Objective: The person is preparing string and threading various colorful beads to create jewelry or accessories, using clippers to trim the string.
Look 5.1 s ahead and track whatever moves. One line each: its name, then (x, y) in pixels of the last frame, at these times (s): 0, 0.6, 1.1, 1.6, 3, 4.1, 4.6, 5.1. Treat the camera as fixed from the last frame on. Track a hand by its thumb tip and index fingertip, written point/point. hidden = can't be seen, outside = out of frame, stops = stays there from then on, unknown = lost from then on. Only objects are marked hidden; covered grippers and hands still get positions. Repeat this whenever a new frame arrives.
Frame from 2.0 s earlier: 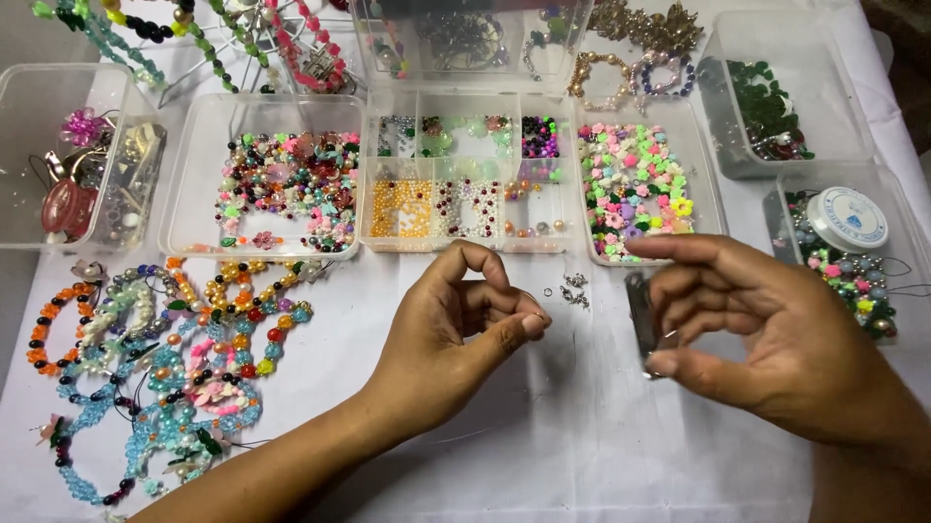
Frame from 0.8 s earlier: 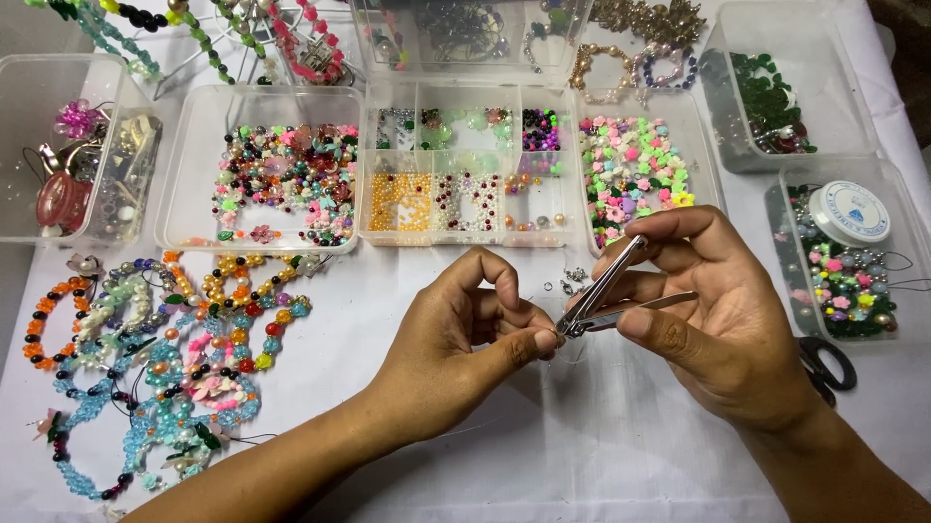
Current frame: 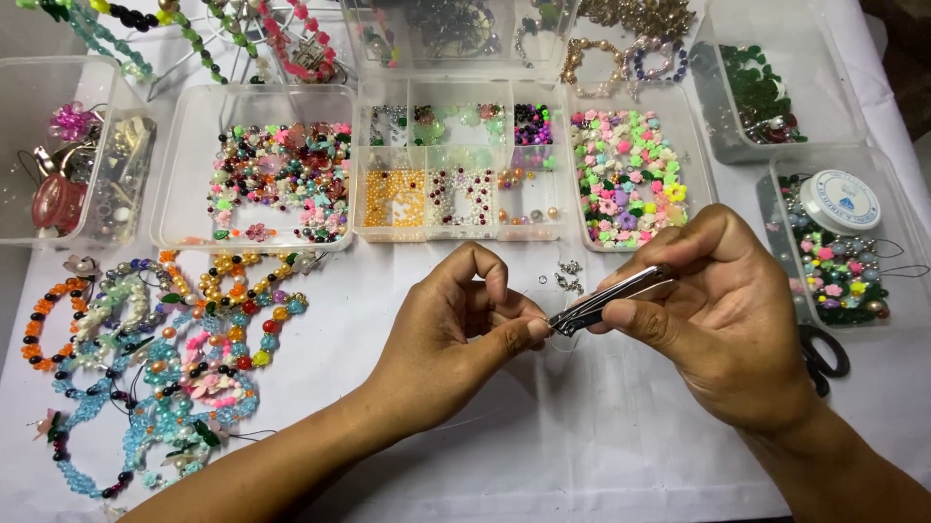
metal nail clippers: (604, 299) (597, 290) (669, 306) hidden (664, 323) stops
clear string with metal clasp: (560, 341) (552, 337) (539, 319) hidden hidden (407, 411) (415, 406) (426, 394)
left hand: (540, 322)/(495, 306) (539, 323)/(492, 306) (527, 306)/(544, 288) (545, 325)/(546, 314) outside (324, 343)/(346, 338) (333, 326)/(339, 338) (233, 463)/(246, 469)
right hand: (611, 312)/(662, 269) (622, 297)/(639, 237) (649, 347)/(649, 279) (585, 337)/(562, 344) unknown

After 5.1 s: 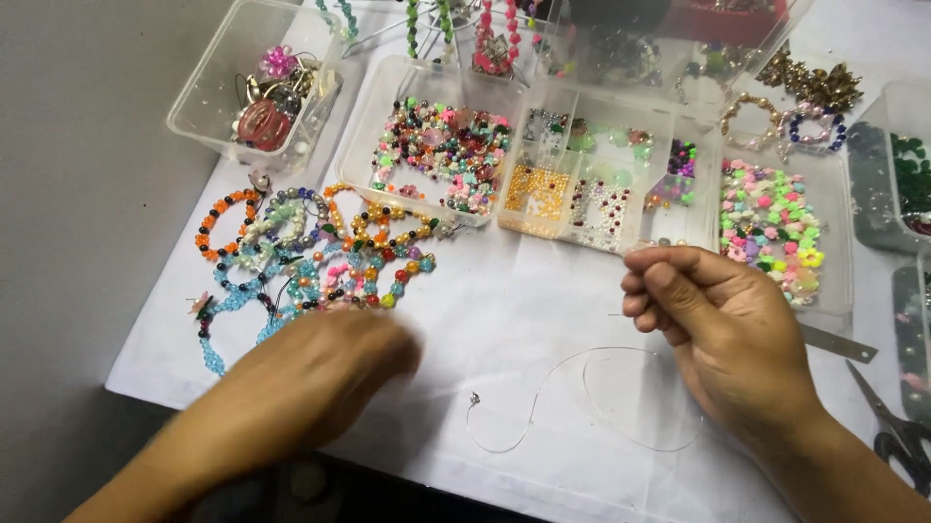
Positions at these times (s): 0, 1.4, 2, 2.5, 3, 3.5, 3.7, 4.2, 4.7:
clear string with metal clasp: (550, 372) (549, 372) (551, 371) (543, 390) (547, 379) (550, 378) (548, 387) (553, 402) (553, 405)
small silver bead: hidden hidden hidden (609, 267) (602, 281) (607, 289) (608, 290) (613, 301) (613, 303)
left hand: (378, 378)/(388, 386) (524, 100)/(540, 110) (557, 102)/(574, 118) (593, 261)/(600, 263) (592, 278)/(600, 281) (596, 286)/(603, 289) (599, 291)/(603, 292) (605, 299)/(604, 292) (608, 302)/(607, 296)
right hand: (652, 271)/(631, 260) (592, 318)/(591, 319) (627, 290)/(635, 292) (636, 290)/(644, 286) (628, 305)/(639, 302) (646, 312)/(661, 308) (644, 311)/(661, 307) (635, 318)/(644, 315) (634, 319)/(639, 317)

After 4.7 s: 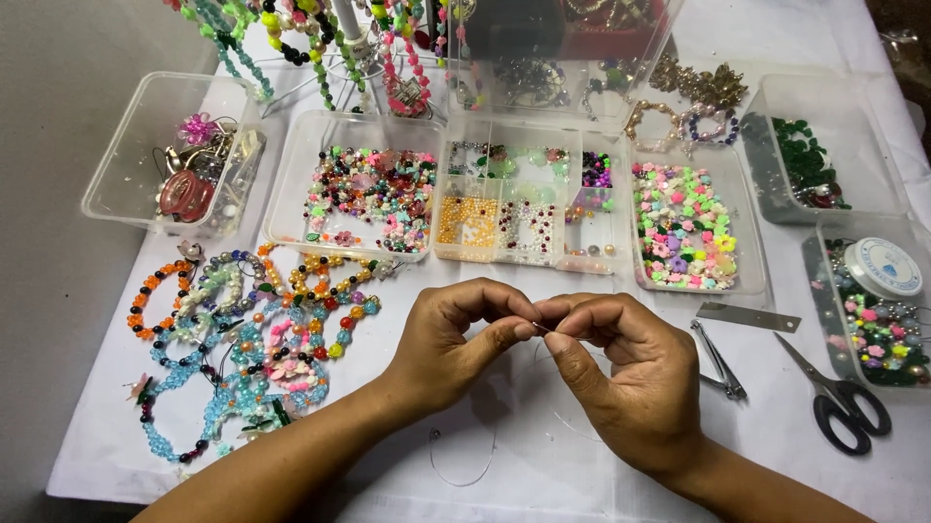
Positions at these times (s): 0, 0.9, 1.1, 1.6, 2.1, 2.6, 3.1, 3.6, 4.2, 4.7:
clear string with metal clasp: (493, 436) (491, 434) (491, 432) (484, 442) (476, 467) (469, 405) (479, 439) (475, 456) (480, 410) (483, 403)
small silver bead: (538, 325) (541, 331) (539, 326) hidden hidden hidden hidden hidden (463, 380) (463, 380)
left hand: (533, 326)/(532, 319) (534, 331)/(531, 324) (528, 326)/(528, 322) (525, 329)/(525, 329) (501, 323)/(502, 329) outside/(15, 187) (451, 296)/(456, 303) (514, 347)/(512, 339) (423, 147)/(436, 176) (450, 130)/(462, 129)
right hand: (554, 340)/(560, 336) (547, 340)/(554, 336) (541, 340)/(546, 329) (527, 340)/(535, 328) (539, 337)/(548, 337) (561, 332)/(562, 329) (559, 331)/(547, 307) (545, 361)/(536, 358) (554, 325)/(553, 334) (554, 334)/(556, 341)

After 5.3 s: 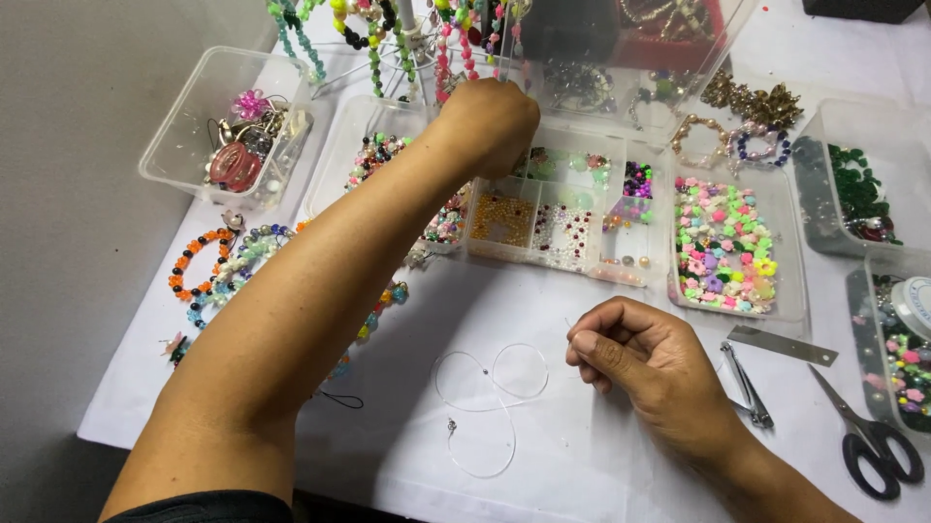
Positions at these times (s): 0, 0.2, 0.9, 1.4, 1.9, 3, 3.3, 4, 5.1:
clear string with metal clasp: (502, 398) (501, 399) (505, 405) (514, 404) (515, 411) (518, 417) (519, 419) (518, 422) (510, 419)
small silver bead: hidden hidden (558, 307) (559, 327) (563, 343) hidden hidden hidden hidden
left hand: (492, 140)/(499, 152) (495, 140)/(518, 146) (547, 308)/(527, 280) (552, 324)/(535, 290) (557, 337)/(538, 299) (569, 348)/(561, 336) (568, 341)/(561, 328) (568, 342)/(562, 321) (496, 252)/(503, 265)
right hand: (577, 338)/(577, 345) (580, 336)/(581, 341) (593, 330)/(592, 327) (581, 341)/(580, 339) (579, 347)/(580, 349) (573, 360)/(579, 361) (571, 348)/(570, 351) (570, 344)/(565, 345) (576, 329)/(582, 320)

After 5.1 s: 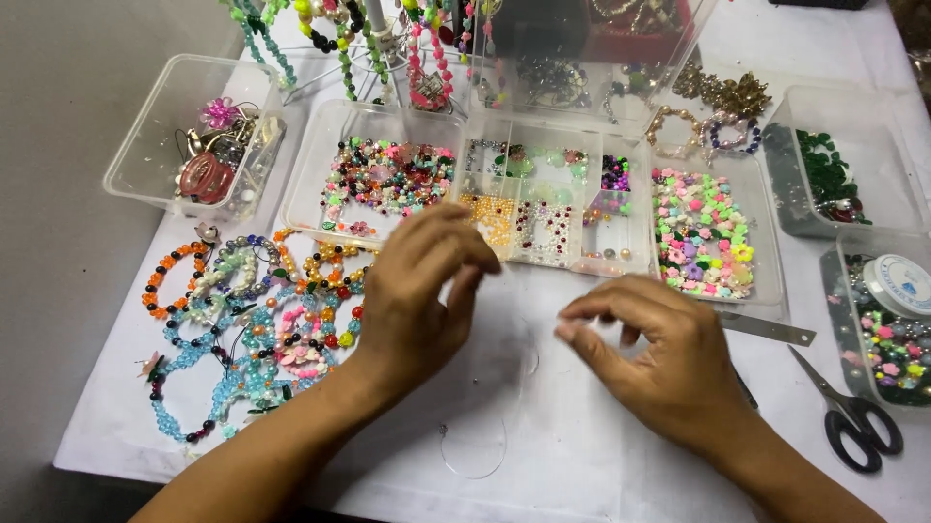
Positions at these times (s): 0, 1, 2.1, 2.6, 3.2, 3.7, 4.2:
clear string with metal clasp: (502, 421) (486, 423) (476, 404) (474, 421) (494, 420) (520, 421) (535, 411)
small silver bead: (474, 379) (474, 379) (503, 384) (492, 397) stops
small silver bead: hidden hidden (542, 384) (530, 427) (528, 419) stops
clear compartment bead organizer with lid: (551, 196) (563, 201) stops
left hand: (479, 254)/(487, 267) (490, 251)/(503, 266) (358, 149)/(368, 139) (393, 162)/(419, 173) (383, 122)/(403, 131) (556, 305)/(566, 296) (551, 321)/(561, 309)
right hand: (563, 327)/(569, 317) (631, 277)/(629, 254) (804, 355)/(780, 323) (649, 350)/(642, 338) (662, 294)/(655, 296) (606, 321)/(607, 316) (591, 336)/(592, 334)

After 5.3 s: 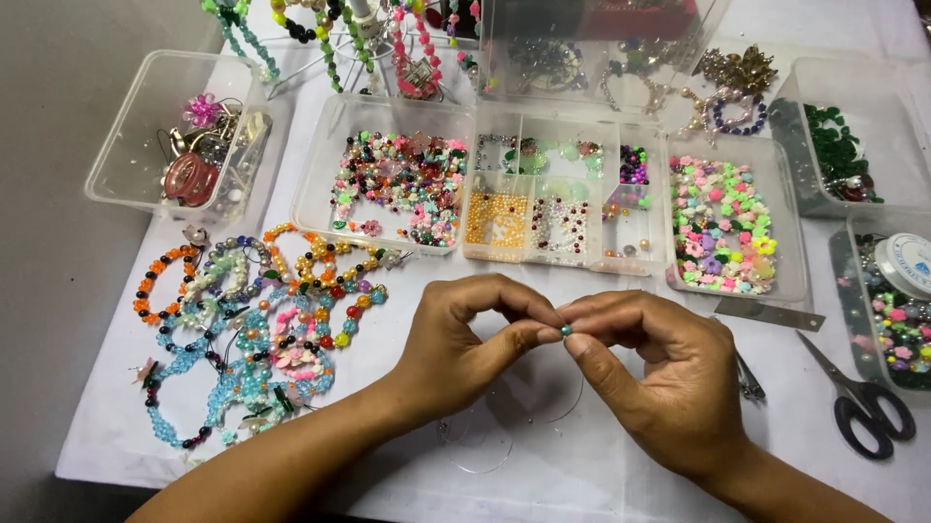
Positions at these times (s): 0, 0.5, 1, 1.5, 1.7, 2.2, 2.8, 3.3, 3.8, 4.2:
clear string with metal clasp: (524, 421) (495, 439) (495, 417) (494, 410) (493, 406) (494, 403) (496, 404) (498, 404) stops
teal pearl bead: (566, 331) (543, 355) (563, 360) (556, 352) (554, 348) (556, 346) (558, 346) (560, 347) stops
left hand: (557, 327)/(554, 326) (547, 327)/(545, 326) (391, 175)/(399, 171) (419, 230)/(417, 182) (407, 214)/(418, 195) (331, 162)/(361, 170) (369, 183)/(393, 191) (370, 183)/(381, 205) (375, 188)/(379, 193) (383, 171)/(398, 177)
right hand: (574, 341)/(572, 324) (572, 338)/(574, 341) (679, 313)/(681, 304) (593, 335)/(595, 329) (585, 334)/(590, 327) (581, 331)/(586, 322) (578, 337)/(583, 325) (575, 340)/(578, 331) (579, 340)/(581, 329) (584, 334)/(585, 324)

